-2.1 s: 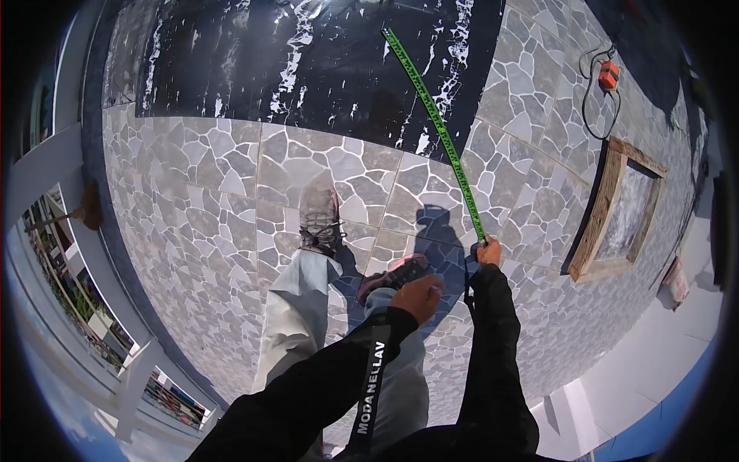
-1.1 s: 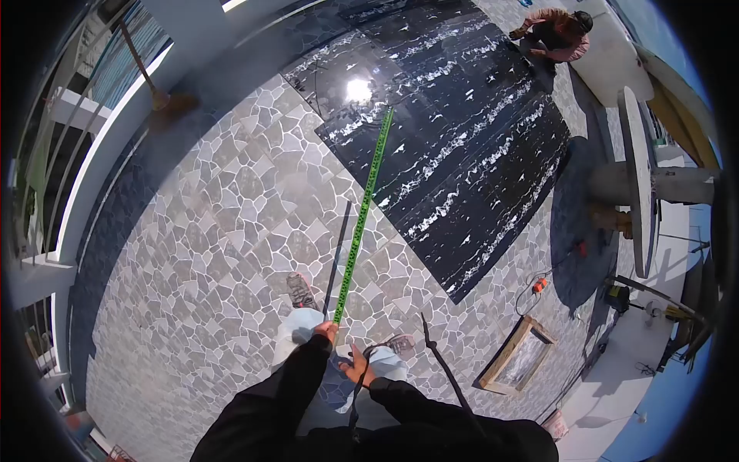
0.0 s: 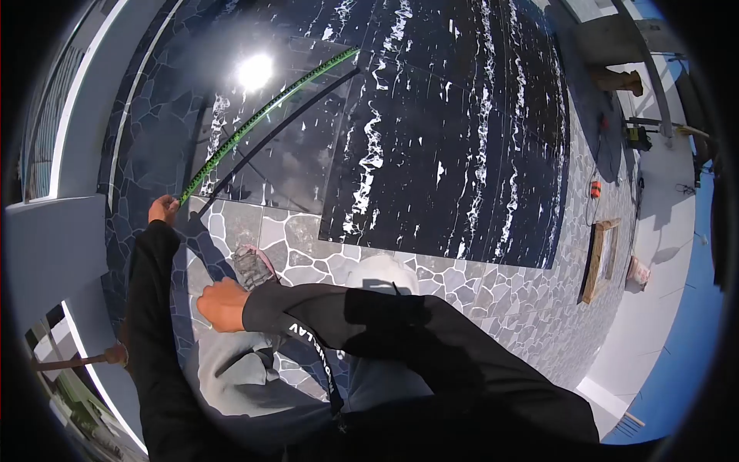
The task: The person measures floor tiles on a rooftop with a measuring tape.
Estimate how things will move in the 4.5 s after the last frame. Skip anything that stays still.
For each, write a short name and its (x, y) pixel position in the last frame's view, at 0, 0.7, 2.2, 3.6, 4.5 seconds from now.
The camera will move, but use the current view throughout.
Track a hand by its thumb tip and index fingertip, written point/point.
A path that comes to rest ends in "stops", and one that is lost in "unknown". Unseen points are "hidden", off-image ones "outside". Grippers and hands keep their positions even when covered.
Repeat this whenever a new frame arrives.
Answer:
green measuring tape: (255, 118) (266, 117) (258, 113) (267, 109) (266, 107)
left hand: (176, 203)/(173, 204) (191, 189)/(190, 192) (189, 180)/(187, 182) stops
right hand: (215, 316)/(212, 312) (227, 297)/(222, 293) (228, 287)/(224, 286) (224, 288)/(220, 285) (219, 285)/(217, 282)

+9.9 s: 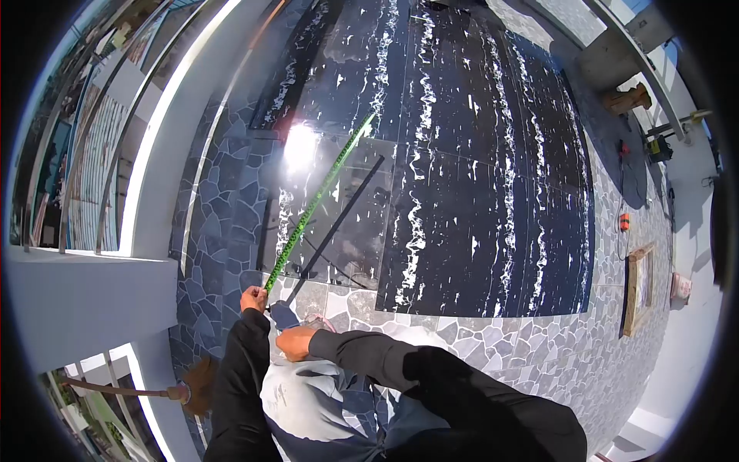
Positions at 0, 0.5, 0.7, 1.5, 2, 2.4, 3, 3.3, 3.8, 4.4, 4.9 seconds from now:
green measuring tape: (312, 208) (248, 408) (202, 397) (130, 338) (86, 255) (174, 9) outside outside outside outside outside
left hand: (264, 291)/(262, 293) outside outside (150, 452)/(152, 453) (85, 341)/(89, 344) (96, 113)/(97, 123) outside outside outside outside outside
right hand: (292, 353)/(291, 349) outside outside outside (323, 433)/(332, 435) (217, 40)/(220, 58) outside unknown

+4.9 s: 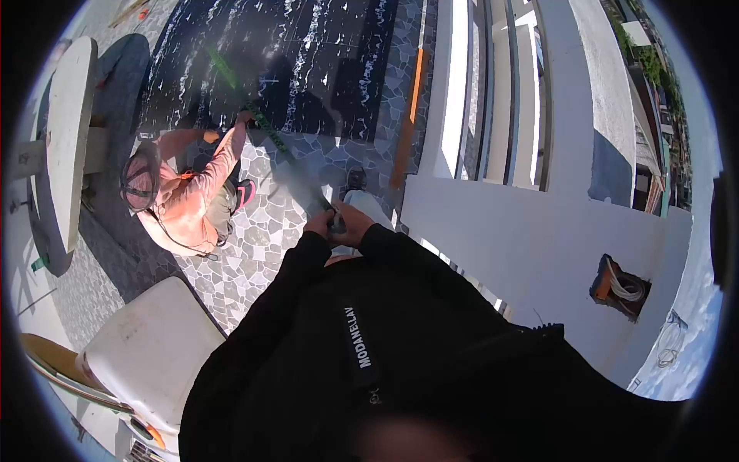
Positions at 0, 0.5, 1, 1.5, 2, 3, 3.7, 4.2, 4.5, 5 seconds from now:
green measuring tape: (275, 139) (355, 114) (378, 122) (358, 121) (354, 122) (360, 127) (355, 119) (355, 119) (358, 122) (361, 125)
left hand: (330, 210)/(338, 210) (375, 201)/(372, 207) (344, 171)/(342, 180) (339, 103)/(339, 109) stops
right hand: (329, 241)/(332, 204) (382, 185)/(388, 181) (397, 167)/(403, 164) (376, 162)/(381, 156) (378, 162)/(383, 156) (382, 159)/(385, 153) stops

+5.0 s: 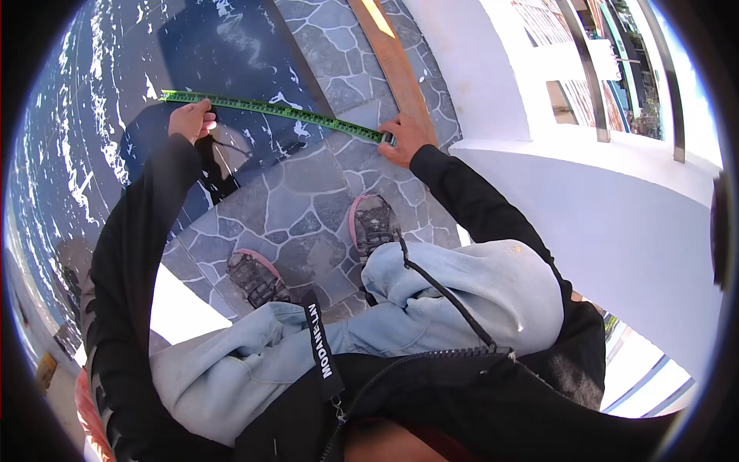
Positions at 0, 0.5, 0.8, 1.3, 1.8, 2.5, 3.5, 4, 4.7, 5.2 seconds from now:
left hand: (208, 99)/(209, 109) (203, 99)/(209, 111) (220, 115)/(224, 138) (243, 204)/(240, 202) (142, 196)/(135, 161) (138, 190)/(143, 157) (160, 203)/(155, 179) (165, 203)/(162, 183) (170, 202)/(173, 178) (224, 238)/(235, 229)

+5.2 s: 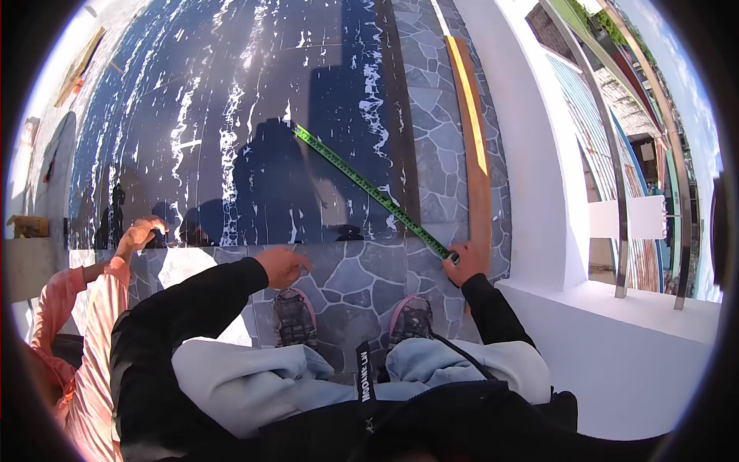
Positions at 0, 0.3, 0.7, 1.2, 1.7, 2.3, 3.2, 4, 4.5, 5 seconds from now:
green measuring tape: (374, 192) (374, 193) (373, 191) (373, 192) (366, 181) (402, 215) (408, 326) (409, 327) (412, 326) (488, 93)
left hand: (296, 272)/(308, 270) (304, 328)/(319, 327) (310, 328)/(315, 328) (309, 327)/(313, 327) (309, 328)/(313, 326) (309, 326)/(313, 323) (308, 322)/(312, 319) (303, 322)/(311, 318) (304, 317)/(309, 313) (287, 348)/(294, 344)
right hand: (448, 261)/(451, 251) (448, 262)/(452, 251) (448, 262)/(452, 252) (447, 263)/(452, 252) (449, 265)/(451, 252) (423, 276)/(422, 264) (404, 330)/(396, 319) (408, 316)/(397, 315) (406, 309)/(396, 312) (481, 108)/(472, 74)

